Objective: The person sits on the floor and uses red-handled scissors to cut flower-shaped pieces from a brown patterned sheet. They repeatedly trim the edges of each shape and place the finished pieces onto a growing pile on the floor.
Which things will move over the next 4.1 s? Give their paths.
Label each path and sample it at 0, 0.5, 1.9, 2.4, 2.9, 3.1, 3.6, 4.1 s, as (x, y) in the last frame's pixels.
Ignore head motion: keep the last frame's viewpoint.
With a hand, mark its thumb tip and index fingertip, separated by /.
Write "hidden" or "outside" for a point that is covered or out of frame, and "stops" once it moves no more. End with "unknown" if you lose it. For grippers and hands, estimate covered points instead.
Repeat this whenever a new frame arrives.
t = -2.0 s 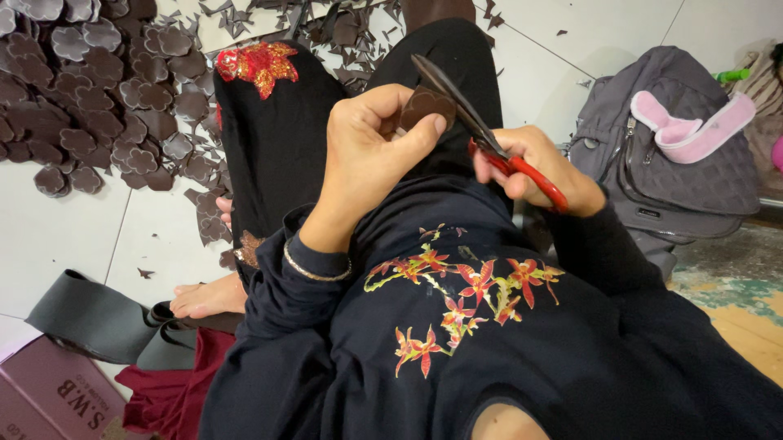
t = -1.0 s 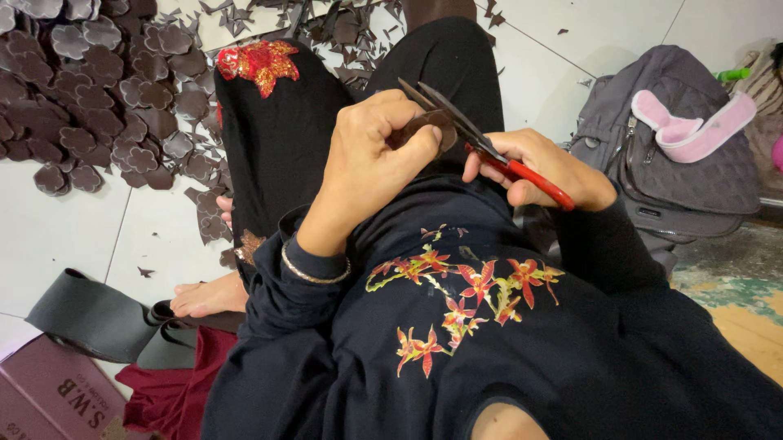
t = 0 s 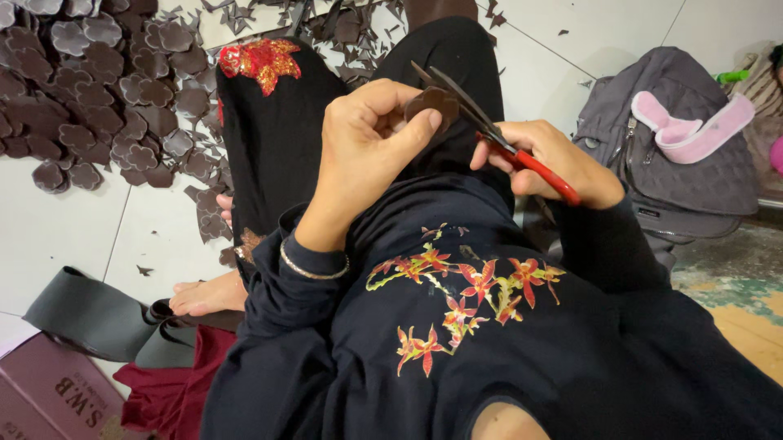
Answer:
red-handled scissors: (502, 142) (501, 143) (505, 143) (506, 148) (501, 143) (509, 100) (533, 61) (492, 9)
small brown flower cutout: (432, 109) (432, 111) (429, 116) (426, 119) (425, 115) (398, 72) hidden hidden
left hand: (436, 112)/(431, 109) (432, 116)/(431, 112) (426, 125)/(424, 114) (424, 129)/(420, 124) (421, 124)/(418, 120) (379, 73)/(381, 73) (354, 35)/outside (397, 93)/(400, 62)
right hand: (523, 189)/(482, 169) (525, 191)/(500, 177) (526, 188)/(500, 173) (537, 184)/(497, 185) (514, 169)/(505, 179) (521, 125)/(500, 142) (507, 77)/(515, 91) outside

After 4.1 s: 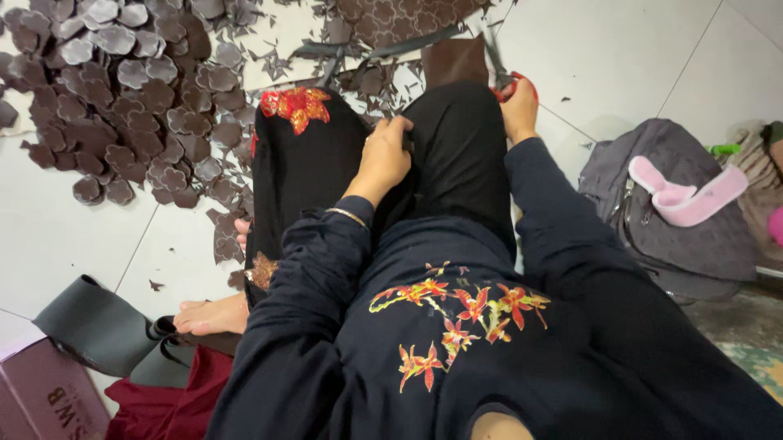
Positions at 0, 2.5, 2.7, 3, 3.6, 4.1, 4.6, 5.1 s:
red-handled scissors: (502, 76) hidden outside (429, 95) (529, 95) (523, 117) (463, 172) (456, 156)
brown flower-patterned sheet: (454, 61) hidden outside (455, 54) (444, 80) (436, 78) (447, 85) (460, 89)
left hand: (411, 140)/(416, 114) (562, 262)/(577, 236) (486, 129)/(446, 63) (462, 122)/(445, 69) (437, 103)/(443, 92) (410, 89)/(423, 82) (409, 87)/(426, 80) (426, 96)/(445, 87)

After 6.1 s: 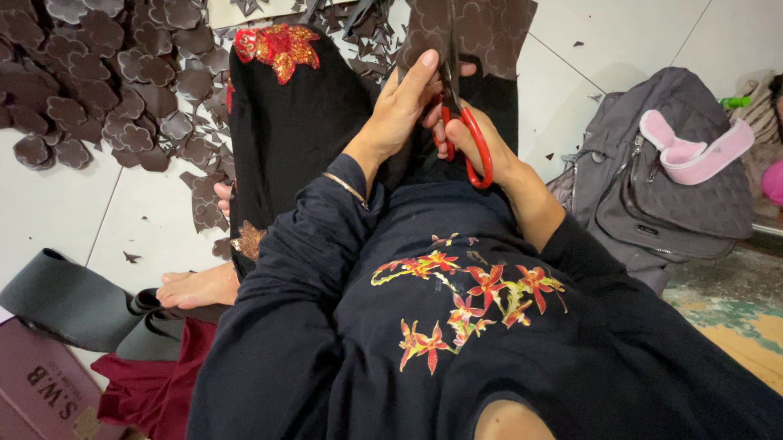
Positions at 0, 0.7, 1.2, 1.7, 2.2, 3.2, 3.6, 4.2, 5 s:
red-handled scissors: (455, 98) (450, 97) (451, 96) (455, 95) (459, 97) (472, 92) (467, 92) (444, 105) (452, 108)
brown flower-patterned sheet: (470, 29) (471, 29) (470, 31) (475, 33) (477, 35) (485, 39) (469, 32) (433, 32) (443, 36)
left hand: (429, 53)/(460, 57) (418, 49)/(461, 57) (421, 50)/(457, 52) (424, 52)/(458, 59) (424, 54)/(457, 57) (425, 54)/(458, 47) (426, 52)/(433, 9) (401, 25)/(407, 16) (398, 14)/outside
right hand: (452, 125)/(432, 124) (461, 121)/(427, 122) (462, 120)/(431, 126) (463, 120)/(442, 126) (463, 119)/(448, 128) (481, 122)/(470, 128) (472, 117)/(459, 126) (451, 119)/(431, 140) (453, 124)/(443, 148)

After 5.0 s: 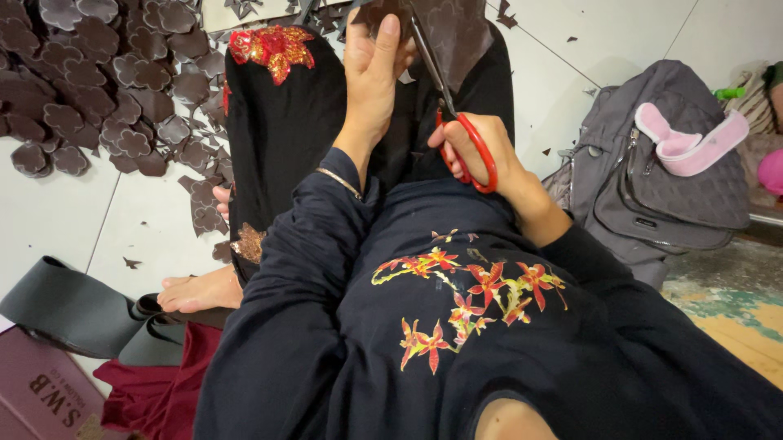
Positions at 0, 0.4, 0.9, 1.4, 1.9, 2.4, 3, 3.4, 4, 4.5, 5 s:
red-handled scissors: (449, 105) (449, 101) (451, 102) (478, 112) (465, 109) (463, 107) (452, 100) (447, 98) (446, 101) (452, 102) (456, 102)
brown flower-patterned sheet: (438, 34) (441, 33) (436, 31) (422, 37) (426, 40) (438, 46) (442, 47) (438, 45) (443, 43) (448, 43) (451, 46)
left hand: (393, 13)/outside (390, 12)/outside (400, 18)/(405, 2) (388, 12)/(386, 1) (387, 12)/(390, 7) (401, 19)/(404, 23) (396, 13)/(398, 29) (392, 14)/(397, 29) (392, 18)/(399, 29) (391, 20)/(399, 24) (403, 22)/(408, 28)
right hand: (451, 121)/(440, 146) (443, 119)/(442, 142) (448, 118)/(446, 148) (497, 128)/(464, 155) (483, 117)/(458, 154) (484, 110)/(457, 153) (460, 113)/(445, 143) (465, 110)/(440, 143) (455, 118)/(437, 141) (459, 120)/(450, 141) (459, 121)/(451, 139)

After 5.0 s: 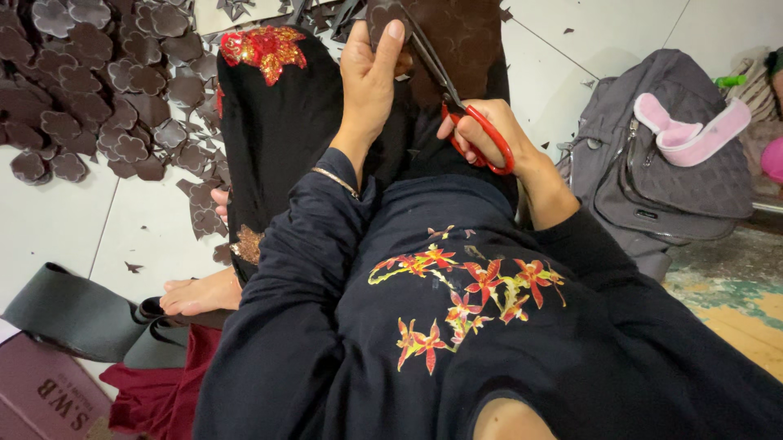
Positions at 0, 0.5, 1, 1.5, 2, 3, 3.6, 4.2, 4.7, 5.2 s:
red-handled scissors: (453, 98) (445, 98) (447, 96) (445, 94) (443, 91) (517, 27) (489, 94) (485, 127) (494, 139) (499, 140)
brown flower-patterned sheet: (445, 42) (445, 42) (448, 43) (447, 41) (442, 40) (407, 15) (373, 7) (387, 38) (394, 51) (398, 53)
left hand: (396, 19)/(401, 25) (397, 21)/(403, 25) (408, 28)/(413, 31) (407, 29)/(409, 34) (407, 28)/(410, 32) (390, 37)/(402, 17) (406, 33)/(402, 14) (448, 83)/(430, 75) (457, 105)/(440, 93) (460, 108)/(443, 97)
right hand: (456, 117)/(449, 135) (449, 116)/(444, 137) (468, 113)/(441, 136) (466, 111)/(442, 139) (462, 106)/(435, 136) (460, 54)/(481, 49) (472, 115)/(476, 116) (496, 175)/(461, 145) (523, 198)/(480, 167) (526, 196)/(492, 171)

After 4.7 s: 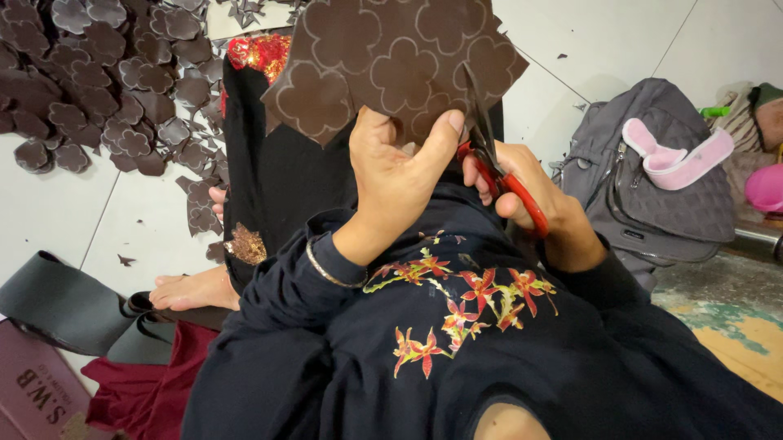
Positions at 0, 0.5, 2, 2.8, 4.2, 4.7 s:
red-handled scissors: (487, 153) (492, 154) (504, 156) (478, 138) (488, 133) (482, 137)
brown flower-patterned sheet: (394, 64) (398, 66) (404, 69) (393, 66) (407, 77) (404, 78)
left hand: (452, 118)/(436, 105) (455, 121)/(439, 109) (441, 125)/(438, 106) (421, 93)/(426, 101) (409, 127)/(446, 145) (410, 124)/(447, 153)
right hand: (513, 210)/(474, 180) (516, 208)/(485, 185) (528, 206)/(493, 187) (483, 195)/(428, 138) (502, 184)/(441, 145) (499, 182)/(450, 154)

